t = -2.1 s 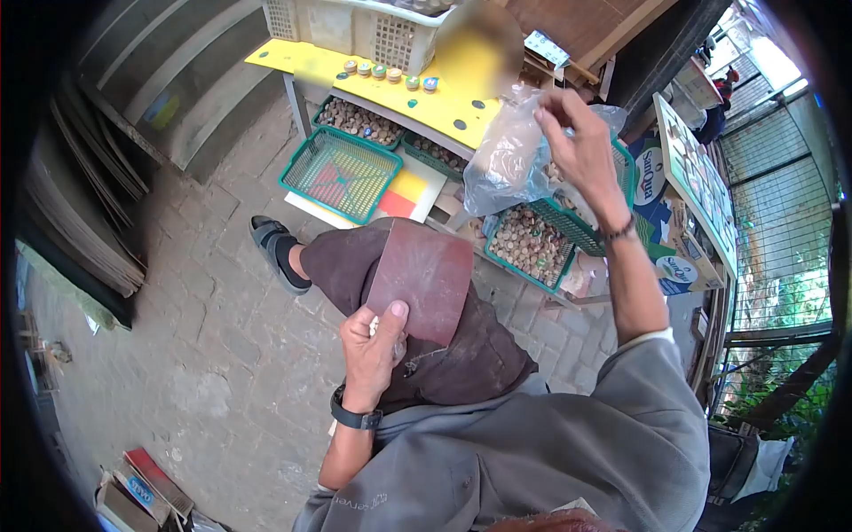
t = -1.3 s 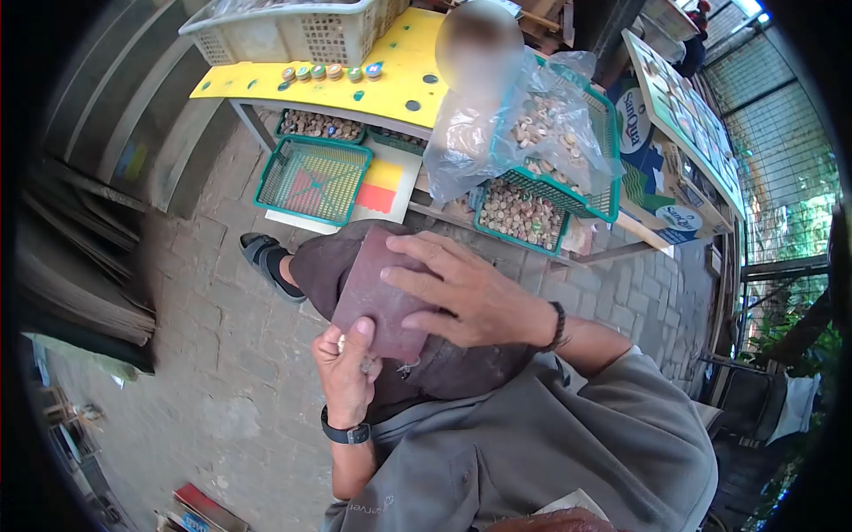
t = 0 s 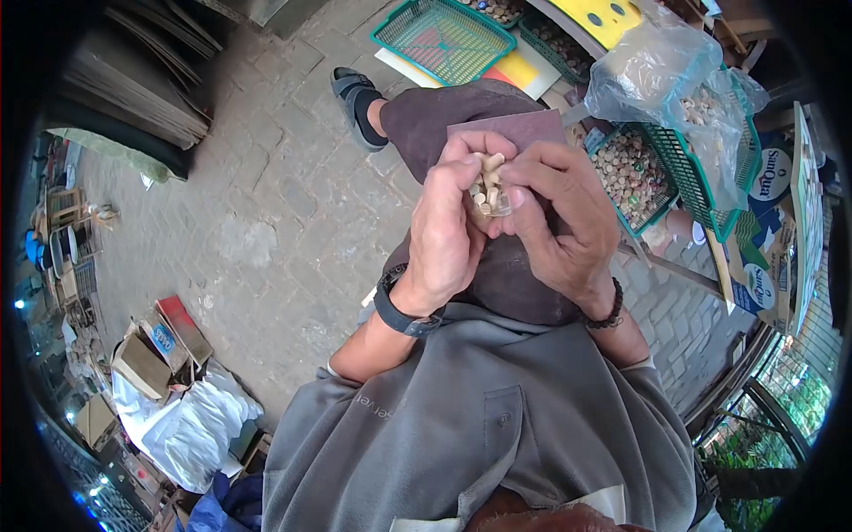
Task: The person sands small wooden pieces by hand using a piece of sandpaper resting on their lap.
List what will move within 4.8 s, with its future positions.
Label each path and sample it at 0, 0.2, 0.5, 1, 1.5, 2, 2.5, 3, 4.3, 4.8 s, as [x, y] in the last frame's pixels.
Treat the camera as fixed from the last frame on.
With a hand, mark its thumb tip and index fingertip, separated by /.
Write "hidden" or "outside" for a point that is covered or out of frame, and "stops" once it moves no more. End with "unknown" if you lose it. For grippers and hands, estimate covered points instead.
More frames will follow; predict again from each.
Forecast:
reddish-brown sandpaper sheet: [513, 144] [513, 144] [513, 144] [513, 144] [509, 160] [498, 167] [523, 157] [548, 164] [534, 160] [535, 168]
small plastic packet of wooden pieces: [489, 188] [494, 191] [492, 196] [499, 195] [503, 187] [431, 193] [441, 185] hidden hidden [480, 207]
small pale wooden peg: hidden [500, 165] [501, 172] [523, 164] [546, 155] [527, 159] hidden hidden hidden hidden
left hand: [456, 139]/[504, 146] [474, 144]/[510, 154] [477, 134]/[500, 151] [478, 132]/[509, 159] [484, 137]/[505, 161] [458, 156]/[466, 193] [482, 170]/[453, 200] [504, 187]/[475, 220] [512, 188]/[489, 228] [521, 189]/[504, 224]
right hand: [516, 190]/[516, 169] [516, 183]/[521, 167] [516, 182]/[519, 167] [524, 164]/[519, 129] [549, 163]/[557, 146] [538, 176]/[534, 155] [520, 213]/[538, 208] [540, 213]/[556, 212] [544, 180]/[559, 188] [555, 164]/[569, 167]

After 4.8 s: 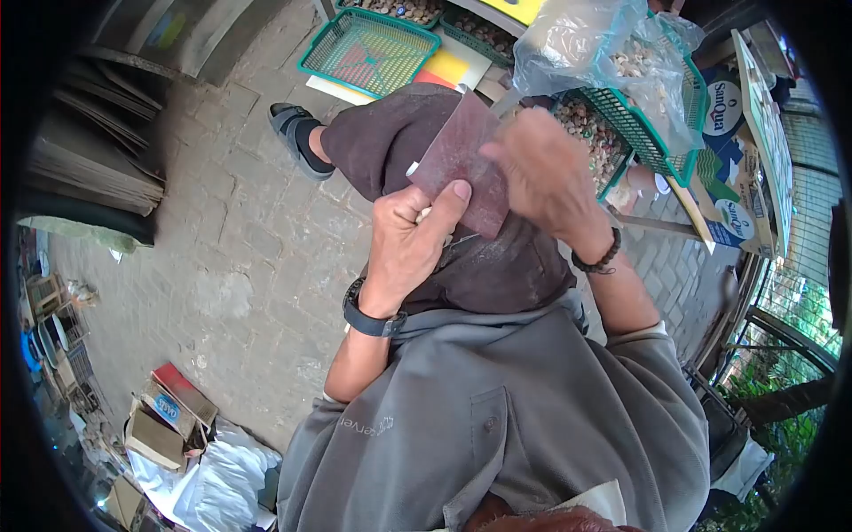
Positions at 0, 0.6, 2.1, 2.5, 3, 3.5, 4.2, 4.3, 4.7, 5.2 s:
reddish-brown sandpaper sheet: [466, 162] [460, 167] [456, 163] [457, 167] [463, 167] [454, 173] [428, 174] [430, 171] [438, 169] [456, 170]
small plastic packet of wooden pieces: [423, 214] [416, 214] [419, 212] [419, 216] [417, 216] [412, 218] [384, 226] [387, 224] [392, 223] [414, 220]
small pale wooden peg: hidden [477, 155] [471, 153] [482, 146] [499, 135] [472, 221] hidden hidden hidden hidden
left hand: [460, 186]/[451, 224] [457, 187]/[466, 205] [457, 183]/[454, 218] [454, 192]/[446, 228] [454, 191]/[468, 195] [462, 187]/[451, 230] [402, 195]/[415, 210] [404, 195]/[418, 211] [421, 196]/[429, 220] [450, 203]/[453, 220]
right hand: [490, 152]/[504, 152] [490, 162]/[491, 148] [470, 143]/[496, 151] [469, 159]/[493, 161] [515, 129]/[499, 128] [499, 160]/[485, 148] [445, 317]/[442, 308] [459, 322]/[453, 312] [467, 328]/[458, 320] [491, 169]/[480, 155]

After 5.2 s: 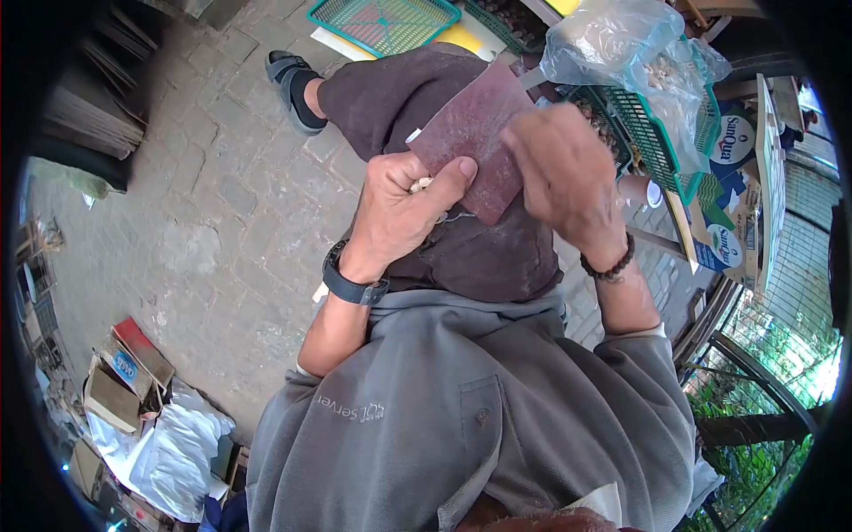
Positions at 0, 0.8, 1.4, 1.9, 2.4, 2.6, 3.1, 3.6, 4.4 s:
right hand: [516, 145]/[510, 127] [516, 153]/[506, 139] [522, 138]/[527, 118] [500, 106]/[527, 116] [487, 119]/[519, 142] [528, 90]/[542, 100] [543, 99]/[553, 115] [526, 139]/[528, 119] [533, 95]/[552, 100]

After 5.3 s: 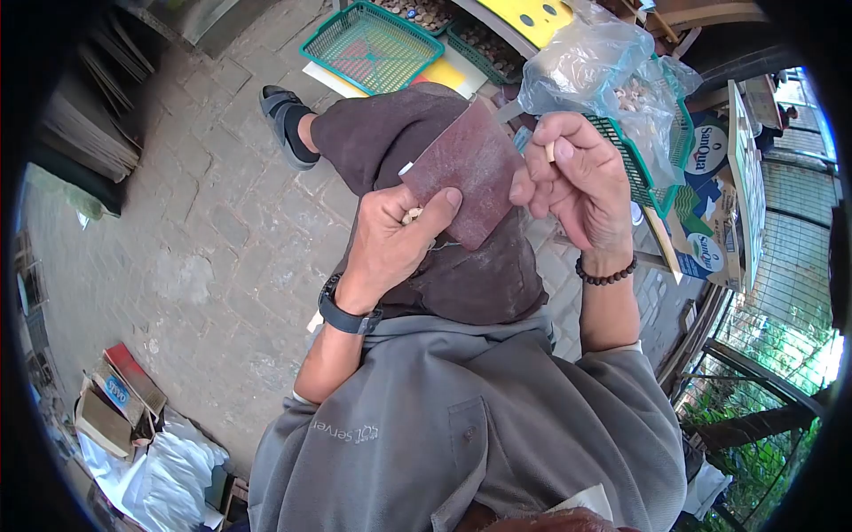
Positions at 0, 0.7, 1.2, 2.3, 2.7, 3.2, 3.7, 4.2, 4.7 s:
small pale wooden peg: [550, 152] [477, 166] [479, 163] [498, 156] [506, 154] [484, 163] [484, 165] [483, 167] hidden
left hand: [456, 198]/[463, 204] [456, 200]/[451, 221] [458, 197]/[459, 210] [457, 194]/[456, 206] [456, 195]/[456, 217] [461, 197]/[453, 223] [459, 195]/[445, 228] [455, 198]/[443, 228] [456, 200]/[458, 208]
right hand: [570, 141]/[536, 130] [492, 176]/[489, 161] [482, 159]/[502, 165] [518, 116]/[538, 128] [512, 160]/[508, 140] [499, 176]/[497, 164] [495, 180]/[489, 167] [494, 173]/[493, 159] [498, 170]/[489, 153]

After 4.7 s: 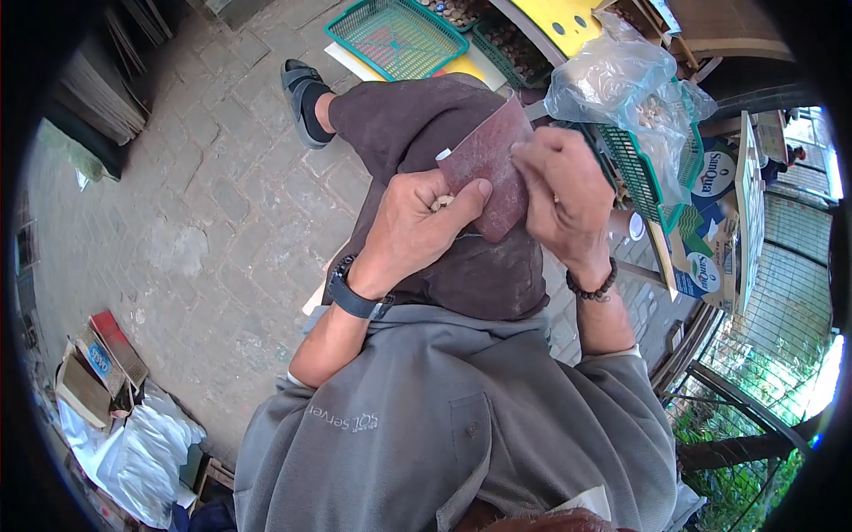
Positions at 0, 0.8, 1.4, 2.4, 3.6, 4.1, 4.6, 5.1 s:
small pale wooden peg: hidden hidden hidden [519, 155] hidden [571, 148] [525, 157] [510, 164]
left hand: [486, 189]/[484, 198] [485, 191]/[482, 206] [473, 194]/[462, 217] [486, 187]/[483, 200] stops
right hand: [529, 165]/[524, 147] [521, 200]/[510, 184] [544, 161]/[544, 150] [527, 164]/[531, 150] [497, 183]/[518, 194] [590, 145]/[565, 125] [541, 151]/[541, 142] [513, 169]/[522, 159]

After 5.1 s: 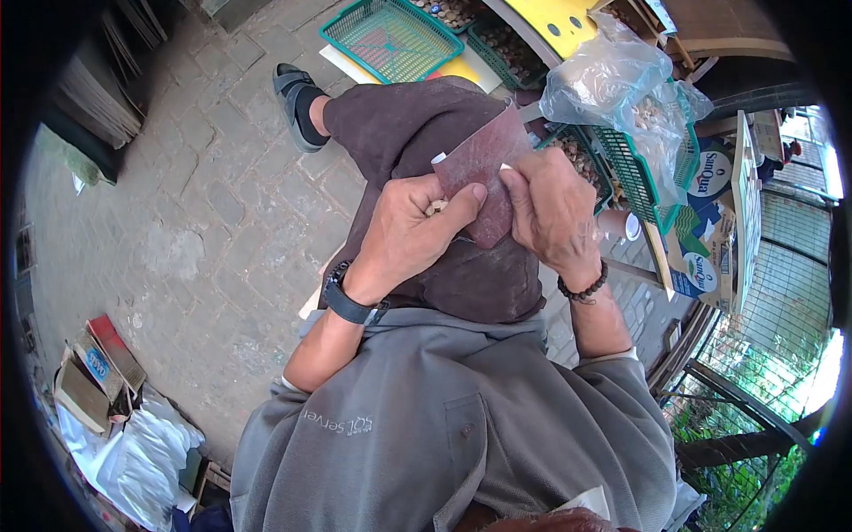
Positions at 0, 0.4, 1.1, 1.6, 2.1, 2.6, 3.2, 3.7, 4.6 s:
reddish-brown sandpaper sheet: [485, 170] [488, 169] [488, 168] [486, 169] [504, 166] [507, 159] [476, 154] [487, 121] [487, 121]
small plastic packet of wooden pieces: [437, 207] [443, 206] [443, 204] [437, 207] [434, 198] [433, 194] [374, 180] [465, 178] [456, 169]
left hand: [479, 192]/[479, 200] [483, 190]/[477, 209] [485, 190]/[481, 205] [479, 194]/[472, 206] [483, 184]/[483, 192] [485, 180]/[485, 190] [351, 108]/[370, 156] [439, 139]/[472, 134] [439, 133]/[466, 133]
right hand: [508, 173]/[517, 163] [509, 161]/[529, 177] [506, 147]/[531, 168] [505, 163]/[524, 175] [675, 32]/[675, 28] [614, 137]/[616, 111] [482, 183]/[520, 113] [486, 193]/[497, 139] [489, 159]/[486, 129]

